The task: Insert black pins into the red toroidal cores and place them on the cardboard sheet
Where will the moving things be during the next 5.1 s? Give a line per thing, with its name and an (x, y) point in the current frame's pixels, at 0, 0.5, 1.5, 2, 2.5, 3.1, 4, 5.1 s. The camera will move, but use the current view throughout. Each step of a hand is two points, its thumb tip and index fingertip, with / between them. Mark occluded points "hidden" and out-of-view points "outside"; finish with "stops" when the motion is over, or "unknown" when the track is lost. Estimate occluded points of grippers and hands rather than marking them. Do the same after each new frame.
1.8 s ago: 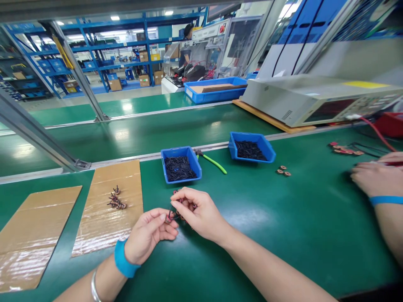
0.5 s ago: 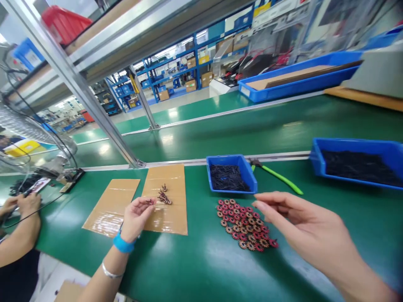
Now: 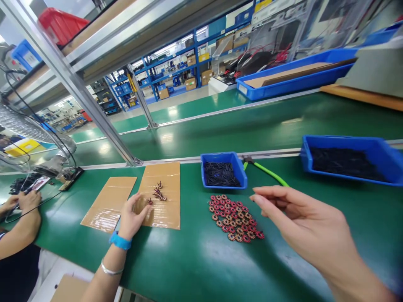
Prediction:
red toroidal core: hidden hidden (205, 216) (206, 219) (210, 219) (214, 222) stops
black pin: hidden hidden (212, 206) (222, 211) (215, 211) (225, 206) (213, 213) (214, 214)
left hand: (150, 207)/(143, 195) (205, 207)/(208, 197) (209, 219)/(204, 214) (210, 223)/(205, 218) (211, 223)/(209, 219) (211, 224)/(211, 220) (213, 225)/(209, 221) (214, 227)/(209, 221)
right hand: (254, 203)/(254, 191) (252, 195)/(249, 189) (220, 215)/(217, 212) (219, 210)/(222, 215) (217, 205)/(217, 203) (224, 204)/(224, 210) (216, 205)/(216, 204) (216, 205)/(216, 205)

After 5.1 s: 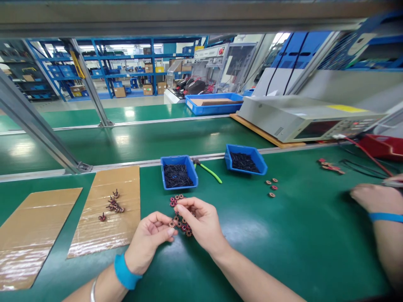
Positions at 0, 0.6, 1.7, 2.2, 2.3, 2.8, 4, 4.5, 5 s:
red toroidal core: (172, 225) (168, 218) (162, 213) (167, 215) (166, 216) (166, 219) (168, 217) stops
black pin: (174, 216) hidden (165, 207) hidden hidden hidden (168, 209) stops
left hand: (176, 229)/(170, 223) (167, 217)/(169, 214) (162, 211)/(163, 210) (165, 213)/(167, 213) (165, 213)/(167, 213) (165, 214)/(168, 215) (165, 215)/(164, 212) unknown
right hand: (177, 207)/(176, 205) (182, 185)/(179, 180) (175, 209)/(175, 207) (173, 218)/(171, 218) (175, 215)/(172, 208) (175, 204)/(175, 203) (173, 177)/(173, 174) (170, 178)/(170, 175) (175, 168)/(171, 170)

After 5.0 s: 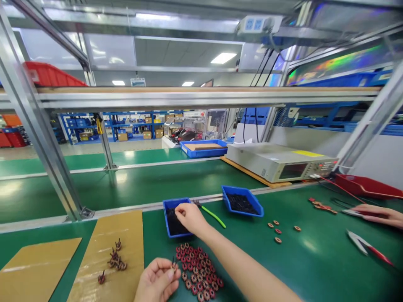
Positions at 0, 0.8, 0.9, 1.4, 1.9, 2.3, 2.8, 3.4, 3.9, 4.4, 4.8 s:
red toroidal core: (174, 267) (172, 262) (172, 262) (173, 260) (173, 260) (173, 262) (175, 266) (174, 265) (179, 267) (121, 270) (101, 273)
black pin: (177, 213) (179, 249) (180, 249) (179, 251) (178, 252) (176, 256) (177, 260) (178, 264) hidden hidden hidden
left hand: (175, 265)/(170, 265) (176, 265)/(170, 265) (175, 265)/(170, 264) (174, 265)/(169, 264) (174, 265)/(169, 264) (175, 267)/(170, 265) (177, 268)/(173, 267) (173, 263)/(172, 260) (176, 269)/(174, 266) (125, 276)/(121, 268) (100, 277)/(95, 276)
right hand: (178, 211)/(175, 213) (184, 252)/(182, 254) (184, 250)/(183, 253) (182, 249)/(180, 253) (181, 252)/(180, 255) (179, 258)/(179, 263) (179, 263)/(179, 257) (189, 266)/(184, 255) (185, 263)/(183, 266) (198, 251)/(195, 247) (198, 251)/(195, 246)

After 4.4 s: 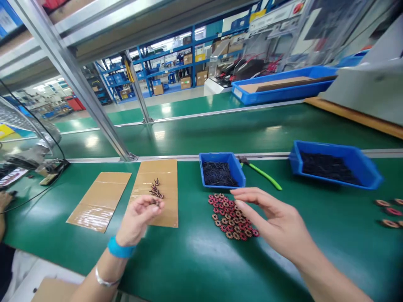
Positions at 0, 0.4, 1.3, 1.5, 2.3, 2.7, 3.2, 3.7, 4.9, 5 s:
red toroidal core: (156, 203) (145, 199) (151, 196) stops
red toroidal core: hidden hidden hidden (206, 201) (206, 217) (210, 219) (209, 220) (212, 224) stops
left hand: (160, 207)/(157, 201) (145, 202)/(142, 200) (211, 205)/(207, 199) (209, 205)/(206, 201) (212, 221)/(205, 217) (211, 222)/(210, 219) (211, 223)/(208, 219) (214, 228)/(210, 224) stops
right hand: (239, 207)/(236, 202) (239, 207)/(236, 201) (213, 174)/(212, 171) (212, 176)/(211, 174) (220, 210)/(221, 219) (219, 217)/(212, 211) (226, 210)/(227, 217) (221, 210)/(221, 216) (215, 221)/(213, 217) (217, 218)/(216, 221)

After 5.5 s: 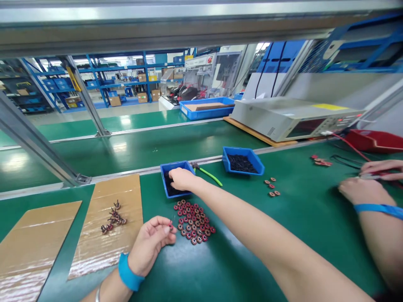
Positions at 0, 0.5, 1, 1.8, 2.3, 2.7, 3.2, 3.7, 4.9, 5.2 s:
black pin: hidden hidden (181, 210) (178, 220) (178, 221) (176, 221) (180, 217) (175, 223) hidden hidden
black pin: hidden hidden hidden hidden hidden hidden hidden hidden (174, 187) (182, 216)
right hand: (174, 182)/(171, 179) (178, 179)/(177, 181) (184, 207)/(183, 208) (181, 218)/(181, 217) (181, 219)/(182, 219) (182, 223)/(178, 215) (182, 219)/(181, 215) (181, 225)/(176, 214) (180, 192)/(179, 193) (187, 221)/(187, 220)

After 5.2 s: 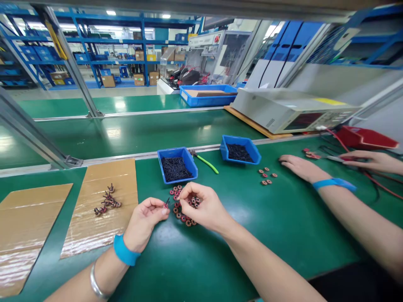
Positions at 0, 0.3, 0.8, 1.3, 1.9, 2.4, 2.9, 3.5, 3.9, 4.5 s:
red toroidal core: (166, 207) (166, 207) (167, 208) (167, 209) (167, 211) (157, 205) (72, 242) (86, 227) (90, 223) (90, 223)
left hand: (169, 211)/(163, 205) (169, 211)/(163, 206) (170, 211)/(164, 206) (170, 213)/(164, 208) (170, 215)/(165, 210) (159, 214)/(155, 204) (85, 239)/(78, 239) (87, 233)/(77, 224) (167, 226)/(164, 209) (178, 215)/(172, 211)
right hand: (183, 204)/(182, 204) (183, 204)/(183, 204) (181, 208)/(180, 209) (173, 209)/(176, 206) (177, 212)/(175, 202) (186, 196)/(184, 191) (171, 172)/(172, 166) (173, 171)/(172, 171) (173, 164)/(171, 163) (187, 199)/(186, 198)

